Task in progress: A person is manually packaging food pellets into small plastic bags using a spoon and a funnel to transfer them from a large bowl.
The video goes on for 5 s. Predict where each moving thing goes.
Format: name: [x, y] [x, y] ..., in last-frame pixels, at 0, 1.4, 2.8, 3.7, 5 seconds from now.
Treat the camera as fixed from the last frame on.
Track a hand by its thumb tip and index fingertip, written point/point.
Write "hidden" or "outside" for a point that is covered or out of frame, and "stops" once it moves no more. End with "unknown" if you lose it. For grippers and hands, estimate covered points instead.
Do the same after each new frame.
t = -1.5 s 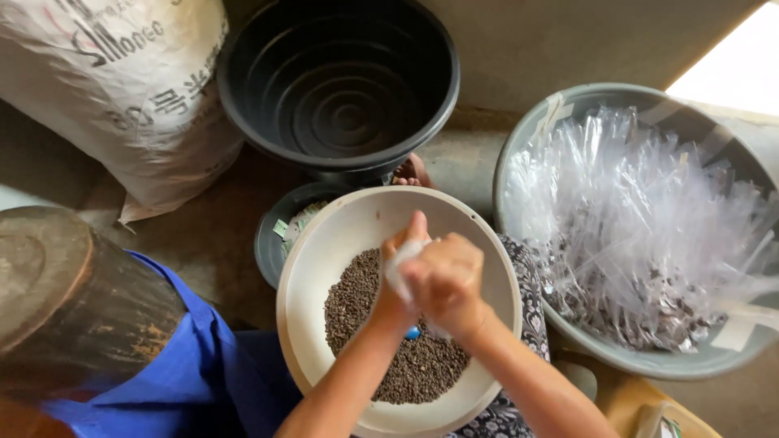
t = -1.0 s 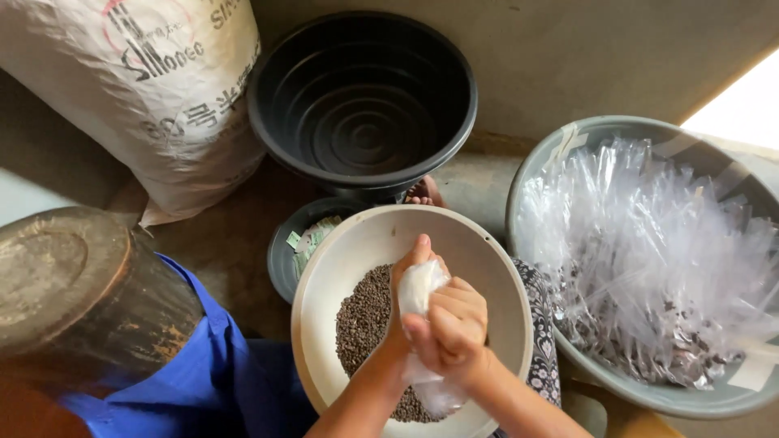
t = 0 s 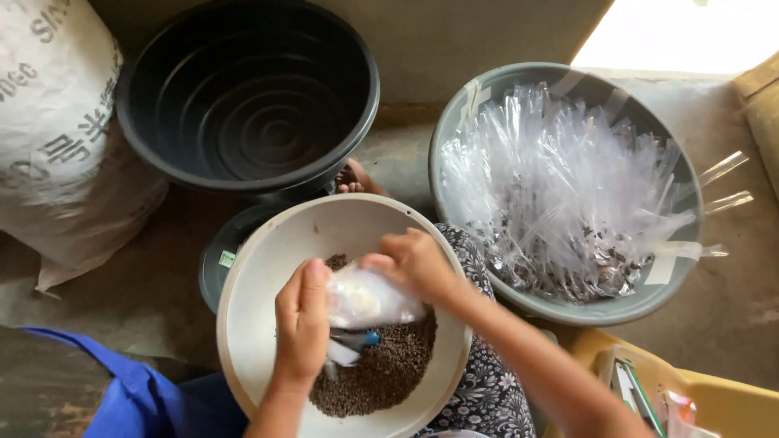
bundle of empty clear plastic bags: [365, 299] [282, 307] [293, 299] [273, 302] [273, 302]
small blue plastic spoon: [354, 338] [354, 338] [347, 392] [417, 304] [430, 289]
small clear plastic bag: hidden hidden hidden [361, 284] [357, 347]
left hand: [318, 267]/[335, 282] [318, 298]/[324, 299] [326, 296]/[345, 291] [376, 285]/[376, 277] [411, 327]/[391, 313]
right hand: [356, 269]/[368, 267] [369, 280]/[365, 280] [367, 375]/[355, 375] [426, 313]/[416, 306] [425, 280]/[417, 292]

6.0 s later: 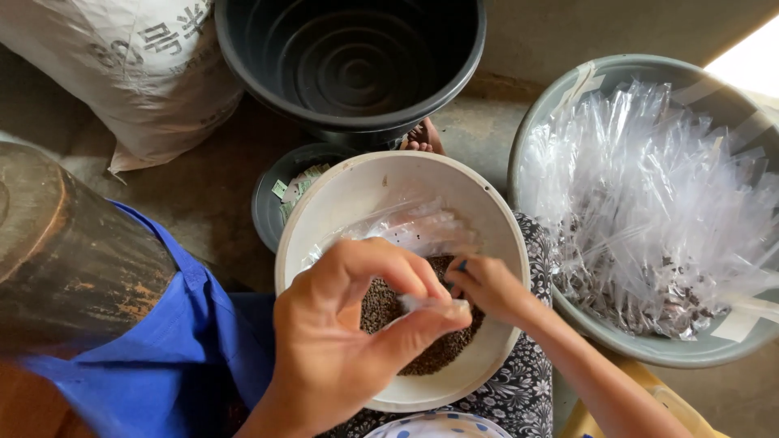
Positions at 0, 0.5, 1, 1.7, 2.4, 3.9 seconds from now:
small blue plastic spoon: [459, 275] [509, 261] [526, 265] [556, 272] [469, 284] hidden
small clear plastic bag: [420, 309] [430, 319] [438, 298] [458, 261] [440, 281] hidden
left hand: [459, 321]/[418, 307] [482, 331]/[458, 323] [477, 305]/[459, 280] [428, 273]/[433, 268] [437, 279]/[436, 265] [478, 255]/[485, 249]
right hand: [452, 271]/[455, 279] [513, 235]/[502, 256] [518, 261]/[495, 261] [515, 273]/[512, 280] [443, 286]/[445, 285] [437, 269]/[423, 256]

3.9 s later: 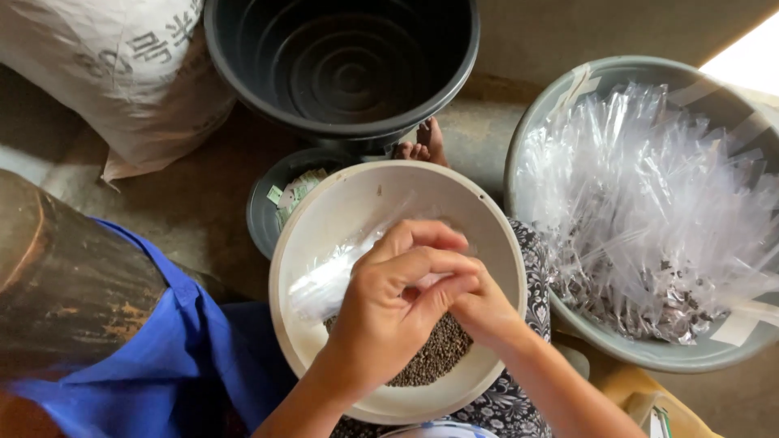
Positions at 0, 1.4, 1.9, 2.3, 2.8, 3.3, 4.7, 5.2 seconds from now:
small blue plastic spoon: hidden [500, 278] [494, 289] [456, 368] [460, 303] [473, 307] [451, 287] [491, 267]
small clear plastic bag: [428, 282] [426, 322] [405, 291] [407, 324] [422, 298] [449, 313] [406, 347] [434, 276]
left hand: [469, 280]/[476, 273] [472, 331]/[450, 305] [470, 314]/[461, 273] [406, 275]/[410, 257] [428, 294]/[424, 281] [425, 272]/[429, 279] [435, 338]/[400, 334] [453, 284]/[432, 269]
right hand: [431, 285]/[416, 271] [517, 257]/[495, 268] [482, 285]/[475, 289] [454, 354]/[421, 356] [441, 300]/[440, 306] [446, 304]/[442, 306] [451, 269]/[446, 289] [461, 285]/[451, 277]

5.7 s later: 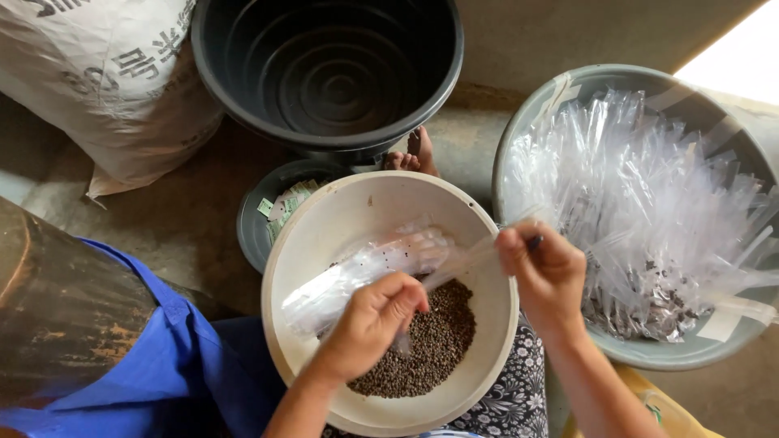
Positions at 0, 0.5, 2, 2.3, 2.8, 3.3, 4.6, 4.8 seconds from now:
small blue plastic spoon: [533, 241] [448, 271] [574, 263] [459, 289] [425, 298] [495, 263] [479, 279] [494, 259]
small clear plastic bag: [460, 264] [439, 272] [572, 242] hidden hidden hidden hidden hidden
small clear plastic bag: hidden hidden hidden [432, 250] [371, 344] [428, 312] [424, 346] [432, 302]
left hand: [416, 289]/[419, 309] [418, 305]/[434, 301] [438, 238]/[439, 236] [430, 242]/[437, 240] [449, 362]/[387, 343] [460, 320]/[436, 286] [462, 352]/[430, 337] [467, 327]/[437, 290]
right hand: [497, 244]/[494, 251] [434, 270]/[440, 278] [579, 245]/[554, 244] [472, 269]/[456, 251] [423, 301]/[421, 310] [493, 265]/[468, 272] [474, 255]/[464, 278] [505, 259]/[477, 271]

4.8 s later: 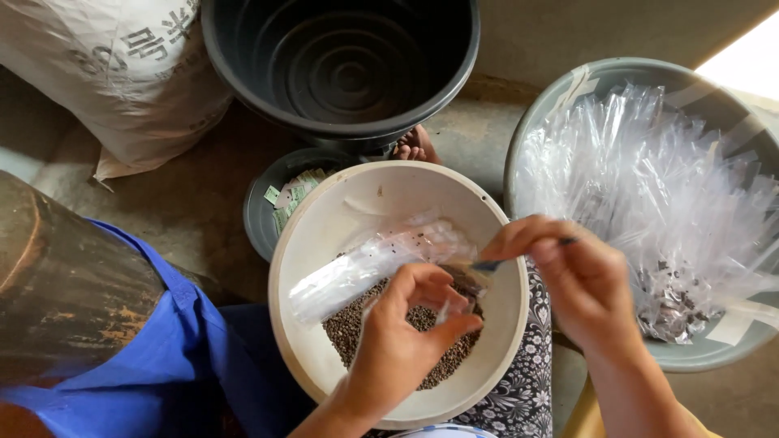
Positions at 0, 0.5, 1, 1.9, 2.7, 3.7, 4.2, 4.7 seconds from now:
small blue plastic spoon: [511, 257] [532, 252] [475, 262] [469, 315] [610, 266] [476, 280] [480, 284] [485, 290]
small clear plastic bag: [444, 298] [471, 275] [455, 279] [441, 321] [590, 236] hidden hidden hidden
small clear plastic bag: hidden hidden hidden hidden hidden [432, 333] [433, 268] [442, 282]
left hand: [479, 324]/[449, 286] [473, 302]/[470, 292] [435, 289]/[449, 279] [377, 197]/[381, 207] [474, 297]/[483, 290] [460, 341]/[442, 328] [479, 269]/[448, 258] [466, 292]/[456, 257]
right hand: [523, 257]/[492, 268] [495, 258]/[484, 268] [461, 271]/[456, 276] [454, 306]/[445, 308] [601, 261]/[603, 255] [475, 262]/[468, 282] [422, 318]/[423, 325] [466, 299]/[458, 262]

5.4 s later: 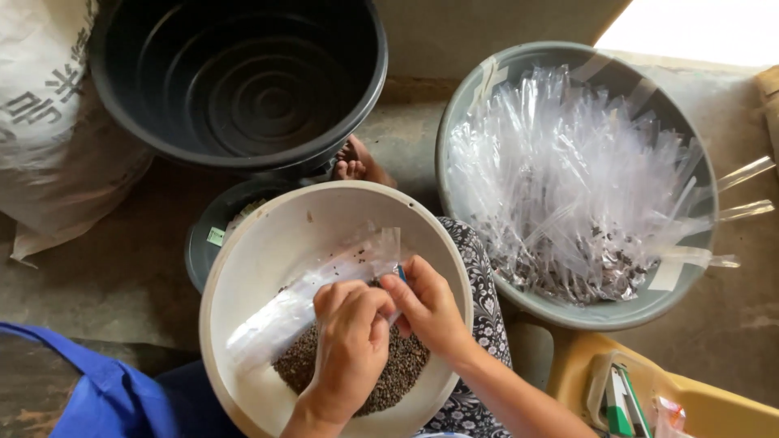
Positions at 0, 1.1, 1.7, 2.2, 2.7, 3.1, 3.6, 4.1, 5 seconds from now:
small blue plastic spoon: [400, 274] [541, 250] [387, 295] [382, 305] [402, 292] [399, 282] [407, 297] [384, 304] [439, 254]
small clear plastic bag: [387, 270] [540, 221] hidden hidden hidden hidden hidden hidden hidden
small clear plastic bag: hidden hidden [365, 261] [285, 374] [374, 342] [360, 326] [344, 320] [252, 407] [368, 273]
left hand: [369, 313]/[388, 309] [411, 248]/[401, 230] [373, 254]/[374, 250] [335, 375]/[270, 378] [408, 339]/[376, 309] [365, 297]/[358, 285] [350, 291]/[347, 283] [297, 409]/[241, 407] [369, 301]/[350, 292]
right hand: [387, 279]/[398, 283] [521, 244]/[523, 248] [383, 290]/[377, 259] [378, 305]/[392, 318] [405, 285]/[397, 293] [383, 296]/[373, 284] [395, 283]/[376, 280] [380, 300]/[382, 309] [418, 272]/[401, 266]

